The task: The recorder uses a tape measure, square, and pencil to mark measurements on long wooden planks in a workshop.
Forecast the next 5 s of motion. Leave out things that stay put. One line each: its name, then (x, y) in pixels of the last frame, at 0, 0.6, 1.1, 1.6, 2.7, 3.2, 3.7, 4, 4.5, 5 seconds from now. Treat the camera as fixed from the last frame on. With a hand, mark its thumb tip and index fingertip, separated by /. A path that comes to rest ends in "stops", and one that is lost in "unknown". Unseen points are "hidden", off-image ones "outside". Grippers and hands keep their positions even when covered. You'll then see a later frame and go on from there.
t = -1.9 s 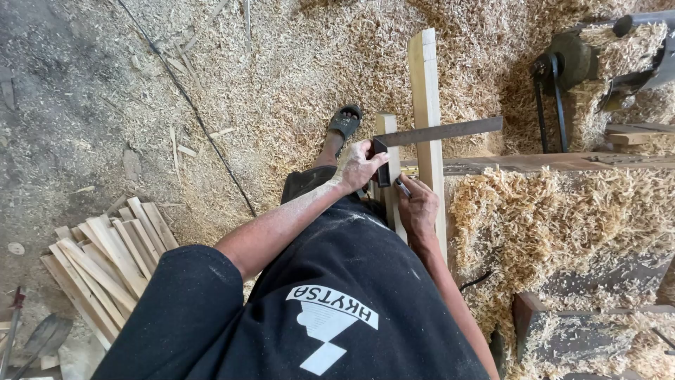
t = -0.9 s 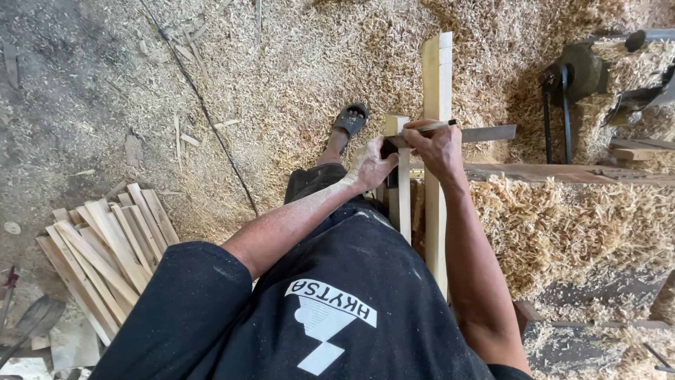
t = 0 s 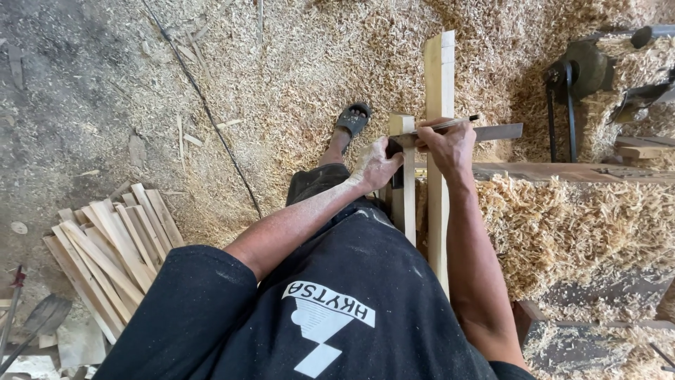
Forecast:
metal try square with black handle: (480, 133) (434, 139) (440, 137) (439, 132) (436, 136) (471, 126) (475, 126) (416, 133) (374, 152) (416, 167)
pen with black end: (451, 123) (475, 135) (428, 194) (424, 196) (457, 167) (437, 119) (442, 120) (462, 121) (395, 212) (435, 205)
left hand: (403, 155)/(397, 146) (406, 155)/(398, 148) (403, 154)/(399, 150) (402, 149)/(398, 149) (399, 151)/(388, 148) (398, 147)/(391, 140) (396, 149)/(391, 142) (400, 147)/(388, 142) (384, 188)/(376, 181) (406, 197)/(387, 167)
right hand: (423, 130)/(422, 125) (449, 145)/(438, 149) (414, 192)/(412, 188) (412, 194)/(410, 190) (442, 161)/(425, 173) (409, 122)/(407, 119) (416, 122)/(415, 119) (435, 120)/(429, 117) (387, 213)/(395, 196) (428, 197)/(430, 212)

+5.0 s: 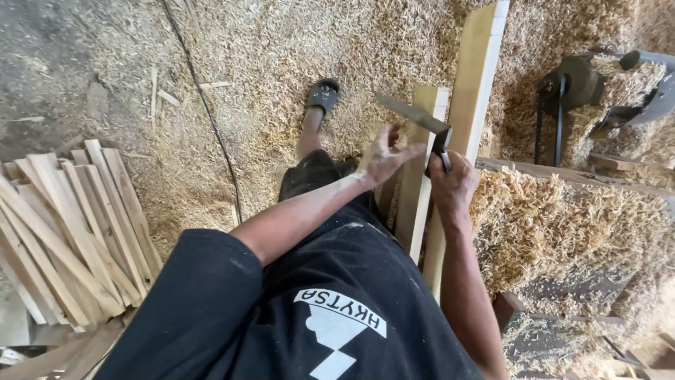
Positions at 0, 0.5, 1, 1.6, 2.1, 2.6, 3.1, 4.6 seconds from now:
pen with black end: (445, 161) (443, 156) (444, 157) (443, 157) (414, 89) (400, 94) (457, 159) (420, 87)
left hand: (422, 150)/(396, 121) (443, 146)/(407, 113) (446, 146)/(405, 117) (441, 146)/(403, 118) (445, 153)/(422, 123) (446, 152)/(422, 116) (451, 158)/(418, 124) (442, 153)/(422, 122)
right hand: (438, 154)/(440, 169) (436, 148)/(441, 163) (441, 153)/(442, 160) (435, 150)/(443, 164) (406, 92)/(411, 106) (418, 109)/(421, 109) (442, 172)/(453, 166) (405, 91)/(411, 105)

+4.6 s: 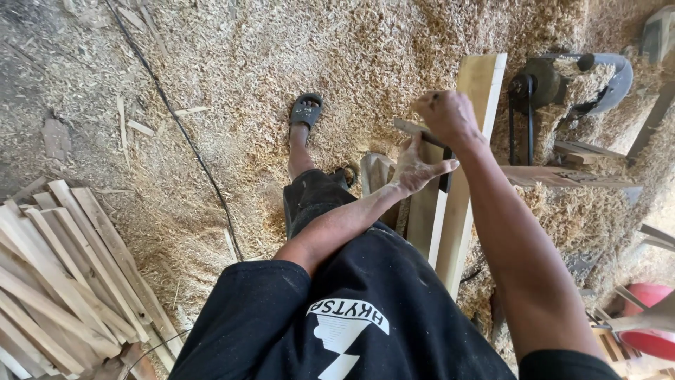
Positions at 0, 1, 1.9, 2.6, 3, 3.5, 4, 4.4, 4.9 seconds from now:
metal try square with black handle: (428, 137) (424, 125) (501, 202) (468, 220) (471, 196) (478, 179) (466, 137) (458, 115) (464, 102)
pen with black end: (433, 99) (443, 154) hidden hidden hidden hidden hidden hidden hidden
left hand: (456, 168)/(430, 132) (442, 154)/(428, 127) (318, 91)/(313, 98) (463, 32)/(430, 40) (446, 15)/(428, 22) outside (539, 147)/(586, 157) (477, 163)/(494, 156) (480, 155)/(493, 149)
right hand: (419, 104)/(423, 116) (438, 158)/(445, 162) (478, 227)/(475, 227) (447, 253)/(445, 253) (466, 229)/(469, 229) (472, 207)/(469, 210) (491, 146)/(489, 149) (461, 172)/(463, 162) (462, 159)/(467, 154)

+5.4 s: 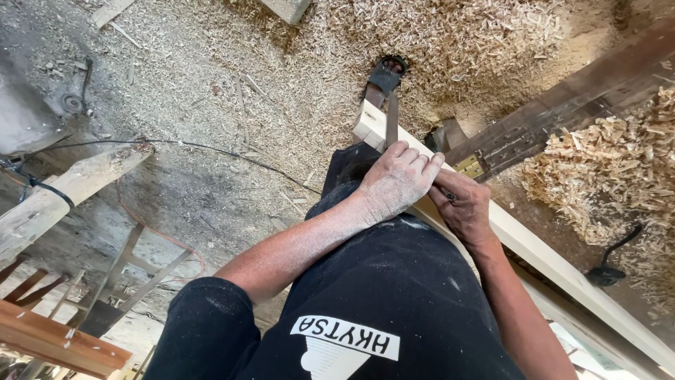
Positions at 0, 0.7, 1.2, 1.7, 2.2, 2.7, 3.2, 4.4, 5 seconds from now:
metal try square with black handle: (392, 125) (395, 126) (395, 113) (392, 135) (394, 139) (392, 135) (387, 119) (384, 120) (383, 111)
pen with black end: (447, 194) (504, 105) (415, 96) (414, 91) (405, 99) (414, 84) (414, 98) (443, 102) (405, 89)
left hand: (424, 176)/(438, 154) (424, 177)/(425, 170) (427, 176)/(425, 172) (423, 179)/(422, 172) (426, 176)/(422, 172) (424, 181)/(422, 175) (423, 178)/(417, 175) (415, 166)/(411, 158) (411, 170)/(411, 165)
right hand: (426, 185)/(425, 172) (516, 80)/(500, 94) (398, 112)/(401, 107) (400, 105)/(401, 98) (391, 116)/(390, 111) (395, 99)/(395, 96) (394, 120)/(394, 125) (422, 115)/(421, 116) (388, 105)/(388, 98)

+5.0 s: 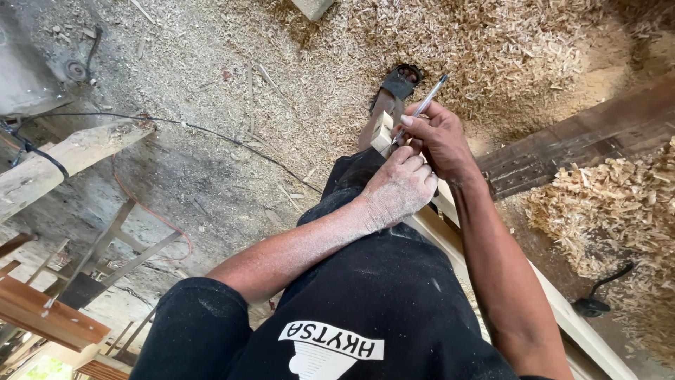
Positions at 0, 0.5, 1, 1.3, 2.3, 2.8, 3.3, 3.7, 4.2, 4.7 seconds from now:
metal try square with black handle: (398, 121) (394, 139) (396, 135) (400, 148) (668, 221) outside (487, 322) (477, 313) (456, 282) (455, 270)
pen with black end: (424, 104) (419, 99) (415, 83) (424, 108) (500, 270) (529, 332) (492, 344) (477, 335) (463, 300) (464, 285)
shorter pale wooden plank: (448, 243) (448, 243) (448, 243) (448, 243) (448, 243) (448, 243) (608, 321) (600, 312) (610, 277) (608, 307)
left hand: (420, 186)/(420, 181) (420, 191)/(420, 183) (421, 192)/(422, 183) (419, 192)/(420, 185) outside outside/(600, 379) (533, 223)/(571, 200) (529, 201)/(528, 188) (512, 149)/(521, 132) (519, 211)/(624, 177)
right hand: (405, 119)/(405, 111) (403, 109)/(403, 105) (402, 97)/(402, 95) (403, 132)/(402, 130) outside (503, 332)/(511, 326) (505, 328)/(501, 315) (490, 317)/(487, 305) (468, 284)/(464, 273) (466, 271)/(460, 258)

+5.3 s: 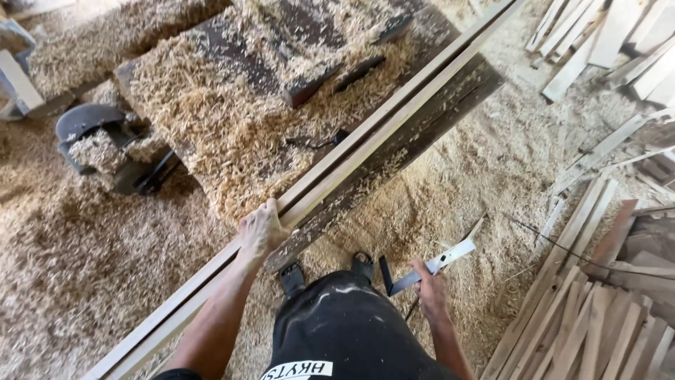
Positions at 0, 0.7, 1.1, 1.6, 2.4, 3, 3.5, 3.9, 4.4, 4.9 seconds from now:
metal try square with black handle: (420, 273) (411, 259) (427, 266) (432, 258) (403, 263) (408, 268) (412, 275) (407, 267) (421, 231) (447, 211)
pen with black end: (440, 261) (425, 247) (442, 255) (453, 248) (415, 253) (422, 260) (427, 247) (431, 236) (436, 222) (464, 203)
shorter pale wooden plank: (359, 157) (364, 169) (377, 145) (362, 152) (376, 174) (381, 182) (390, 185) (386, 185) (388, 164) (382, 152)
longer pale wooden plank: (344, 148) (351, 158) (365, 132) (352, 141) (364, 163) (371, 170) (378, 172) (373, 172) (377, 150) (371, 139)
left hand: (295, 226)/(278, 212) (301, 254)/(278, 224) (331, 227)/(306, 182) (320, 207)/(307, 192) (309, 256)/(295, 229) (329, 251)/(313, 224) (349, 247)/(328, 213) (341, 249)/(320, 215) (298, 267)/(283, 244) (286, 261)/(252, 236)
right hand: (416, 264)/(410, 267) (407, 250)/(400, 254) (425, 256)/(416, 259) (433, 249)/(424, 252) (400, 256)/(392, 255) (407, 261)/(400, 259) (396, 271)/(389, 273) (400, 263)/(394, 264) (424, 219)/(413, 223) (452, 200)/(443, 204)

